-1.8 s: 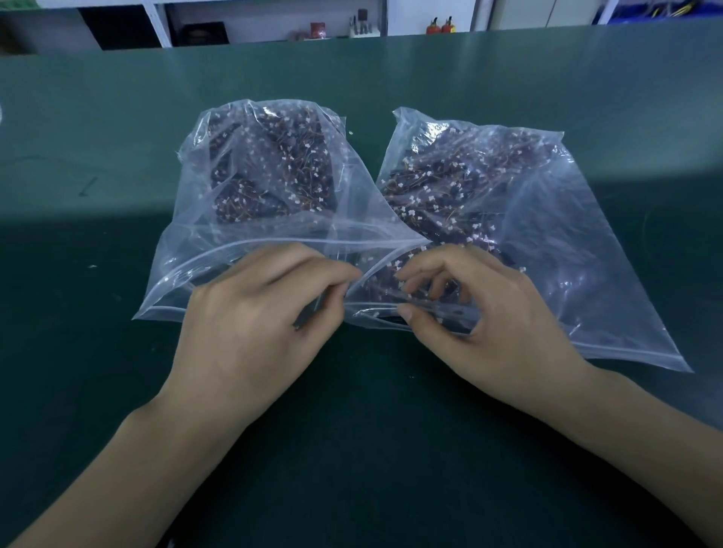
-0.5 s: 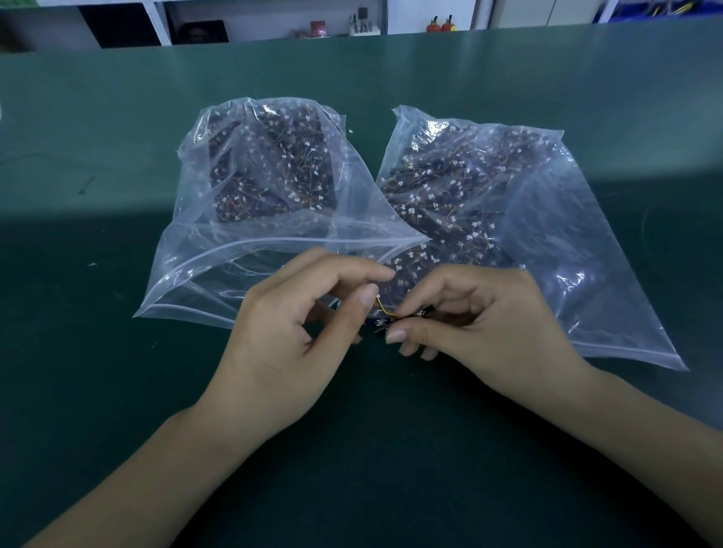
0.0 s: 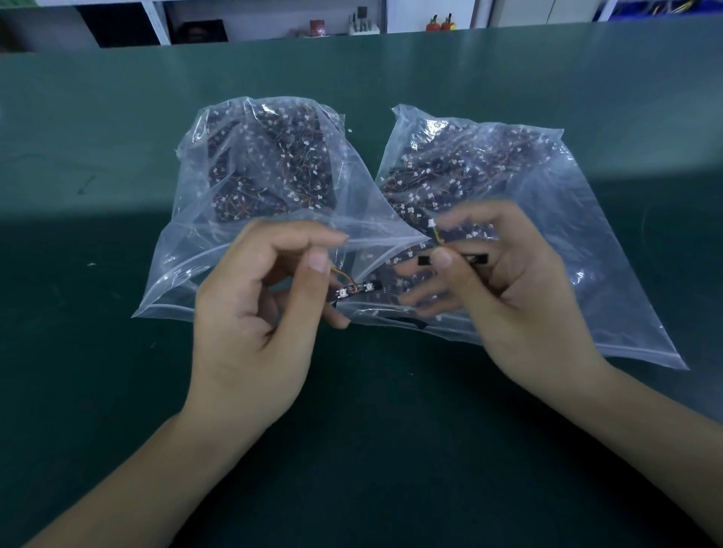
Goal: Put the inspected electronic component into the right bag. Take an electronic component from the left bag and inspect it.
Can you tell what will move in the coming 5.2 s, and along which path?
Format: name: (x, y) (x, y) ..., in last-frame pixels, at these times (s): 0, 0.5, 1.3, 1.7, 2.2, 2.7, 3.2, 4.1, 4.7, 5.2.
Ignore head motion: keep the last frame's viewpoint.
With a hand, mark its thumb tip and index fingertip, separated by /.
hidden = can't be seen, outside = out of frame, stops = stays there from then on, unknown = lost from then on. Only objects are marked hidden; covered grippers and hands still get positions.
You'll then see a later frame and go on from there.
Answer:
small black circuit strip with wire: (356, 290) (373, 308) (381, 283) (379, 295) (383, 292) (383, 293) (363, 251) (395, 310) hidden hidden
small black circuit strip with wire: (452, 259) (419, 299) (443, 280) (439, 292) (441, 289) (442, 289) (428, 289) (436, 270) stops
left hand: (318, 254)/(337, 240) (344, 273)/(369, 259) (366, 285)/(368, 284) (360, 297)/(358, 307) (361, 297)/(361, 304) (361, 296)/(361, 303) (331, 263)/(348, 269) (363, 286)/(366, 304) (430, 349)/(411, 309) (449, 318)/(443, 302)
right hand: (440, 257)/(436, 231) (413, 303)/(378, 301) (412, 289)/(397, 284) (402, 305)/(395, 305) (405, 299)/(395, 303) (406, 301)/(397, 303) (420, 289)/(392, 275) (431, 271)/(410, 251) stops

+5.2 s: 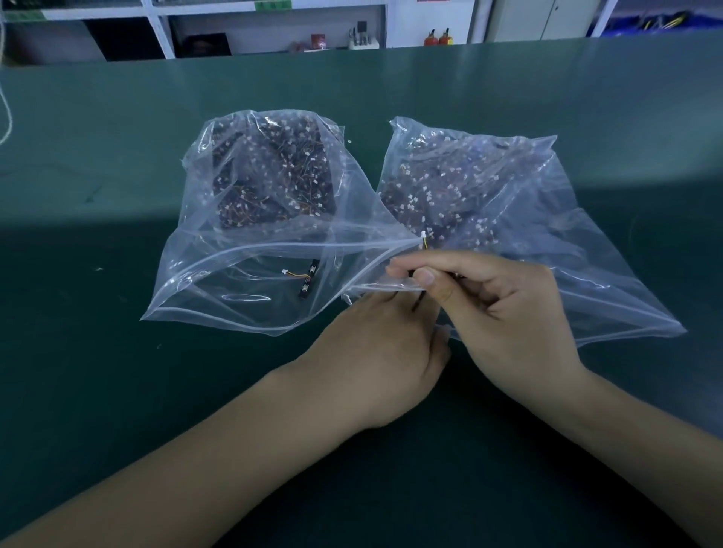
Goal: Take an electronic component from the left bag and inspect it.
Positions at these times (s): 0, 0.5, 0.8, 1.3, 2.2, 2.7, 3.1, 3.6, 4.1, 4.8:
small black circuit strip with wire: (435, 273) (442, 269) (448, 257) (406, 288) (383, 288) (390, 287) (391, 289) (390, 286) (386, 273) (403, 301)
left hand: (444, 321)/(439, 305) (459, 320)/(449, 317) (396, 349)/(410, 351) (378, 287)/(370, 297) (363, 288)/(359, 302) (372, 287)/(370, 299) (372, 287)/(370, 301) (370, 285)/(367, 301) (355, 272)/(358, 279) (400, 313)/(394, 312)
right hand: (422, 272)/(404, 261) (432, 266)/(408, 246) (443, 244)/(432, 204) (417, 268)/(401, 202) (401, 281)/(386, 290) (405, 278)/(392, 290) (406, 280)/(394, 293) (408, 281)/(399, 294) (399, 317)/(388, 251) (429, 280)/(411, 263)

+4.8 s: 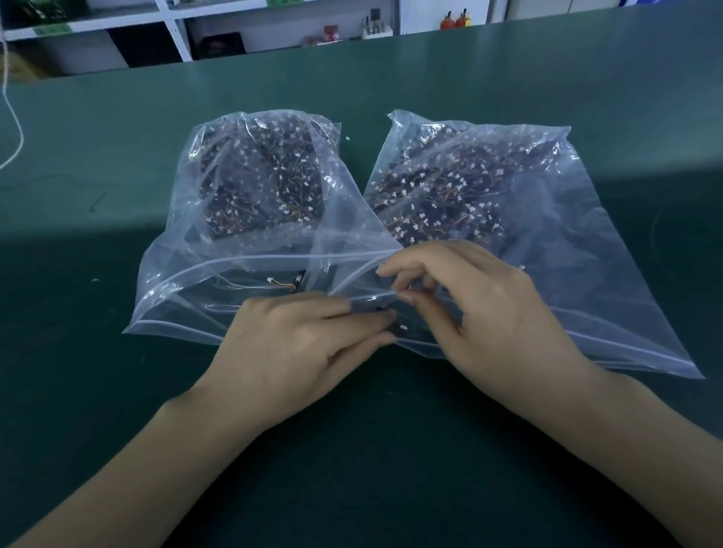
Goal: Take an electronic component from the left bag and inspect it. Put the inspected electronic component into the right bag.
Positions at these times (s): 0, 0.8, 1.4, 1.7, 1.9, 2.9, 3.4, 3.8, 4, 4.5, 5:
small black circuit strip with wire: (298, 281) (297, 282) (332, 285) (352, 286) (366, 288) (369, 299) (351, 280) (384, 313) (392, 312) hidden hidden
left hand: (382, 327)/(378, 324) (300, 295)/(294, 289) (303, 272)/(307, 288) (337, 288)/(358, 277) (345, 294)/(348, 275) (349, 309)/(349, 303) (328, 293)/(329, 286) (351, 305)/(357, 311) (365, 311)/(372, 312) (294, 260)/(293, 262) (327, 225)/(320, 202)
right hand: (413, 291)/(392, 273) (419, 288)/(397, 284) (410, 311)/(389, 293) (404, 310)/(382, 282) (395, 292)/(389, 278) (384, 300)/(387, 297) (400, 333)/(390, 296) (419, 287)/(400, 278) (416, 292)/(399, 280) (407, 332)/(388, 315) (388, 336)/(383, 323)

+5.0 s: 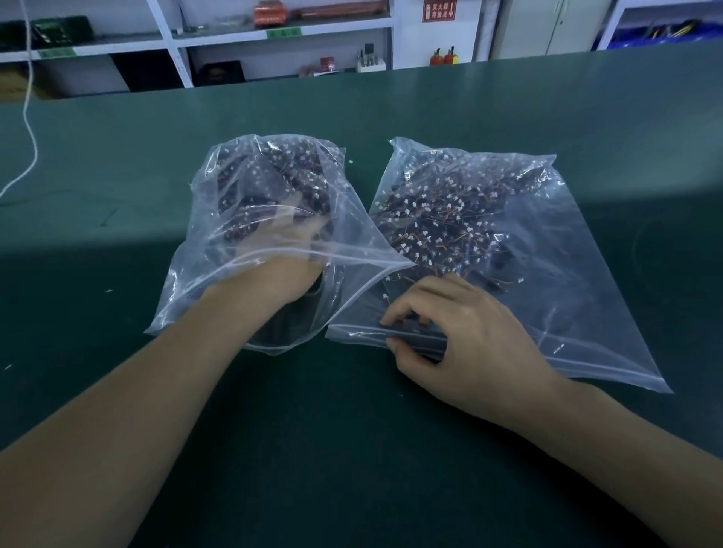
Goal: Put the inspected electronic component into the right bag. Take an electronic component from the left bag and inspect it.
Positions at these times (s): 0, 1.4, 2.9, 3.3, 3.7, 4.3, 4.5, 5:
bunch of wired black components: hidden (299, 322) (275, 289) stops
small black circuit strip with wire: hidden hidden (368, 321) (367, 323) (371, 314) (374, 329) (389, 334) (387, 324)
left hand: (335, 240)/(328, 220) (292, 280)/(299, 269) (349, 321)/(352, 326) (351, 321)/(351, 327) (346, 317)/(351, 317) (356, 333)/(363, 328) (363, 337)/(370, 330) (368, 327)/(375, 325)
right hand: (398, 343)/(393, 331) (391, 322)/(387, 306) (388, 323)/(385, 328) (386, 328)/(387, 333) (384, 337)/(383, 318) (409, 318)/(394, 309) (416, 298)/(401, 287) (415, 297)/(398, 289)

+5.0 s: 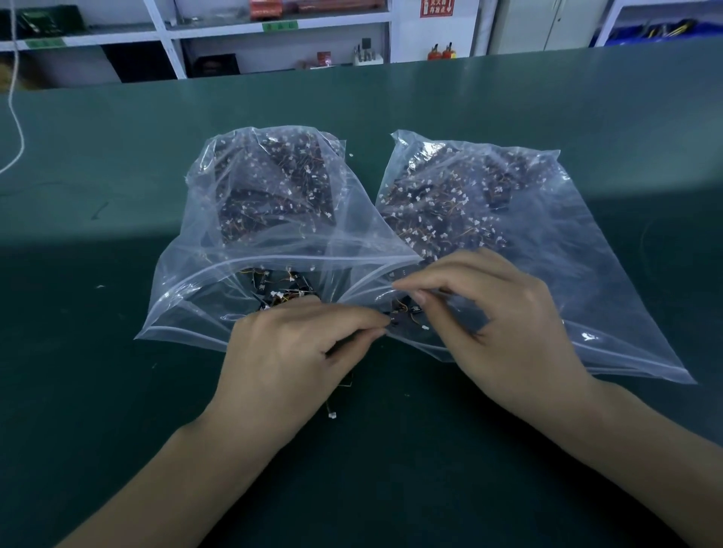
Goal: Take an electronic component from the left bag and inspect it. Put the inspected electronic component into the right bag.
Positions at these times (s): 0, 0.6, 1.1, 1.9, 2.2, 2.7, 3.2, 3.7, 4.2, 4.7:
small black circuit strip with wire: hidden hidden (332, 387) (368, 353) (375, 343) (373, 327) (377, 318) (381, 321) stops
left hand: (374, 325)/(381, 322) (391, 347)/(368, 355) (386, 414)/(318, 379) (362, 347)/(358, 356) (372, 339)/(367, 340) (375, 329)/(359, 330) (361, 320)/(353, 325) (362, 325)/(355, 331) stops
right hand: (423, 293)/(405, 285) (424, 298)/(404, 288) (418, 300)/(401, 292) (401, 315)/(390, 303) (391, 325)/(380, 320) (396, 318)/(387, 321) (395, 317)/(394, 306) (396, 318)/(398, 317) (396, 318)/(398, 317) (392, 322)/(396, 317)

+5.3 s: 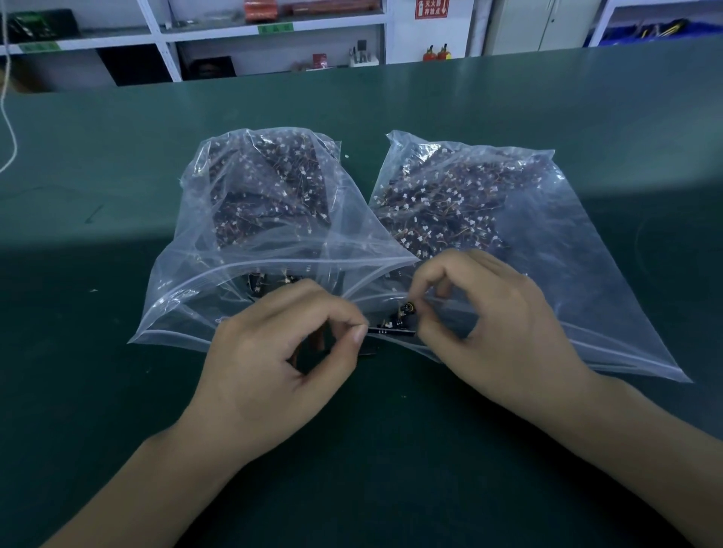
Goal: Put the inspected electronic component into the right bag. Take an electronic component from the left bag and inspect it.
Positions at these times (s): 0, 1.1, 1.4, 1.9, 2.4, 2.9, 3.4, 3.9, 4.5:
small black circuit strip with wire: (364, 355) (351, 365) (369, 338) (370, 322) (372, 325) (373, 328) (366, 305) (388, 323) (390, 326)
left hand: (351, 324)/(354, 335) (345, 382)/(345, 375) (360, 342)/(355, 342) (353, 317)/(338, 326) (355, 324)/(345, 334) (357, 330)/(347, 338) (335, 305)/(341, 304) (358, 313)/(359, 325) (307, 309)/(271, 319)
right hand: (423, 312)/(418, 303) (414, 316)/(410, 303) (392, 324)/(391, 321) (389, 321)/(393, 314) (390, 320)/(397, 320) (389, 324)/(396, 324) (410, 333)/(403, 308) (423, 310)/(409, 304) (414, 315)/(405, 309)

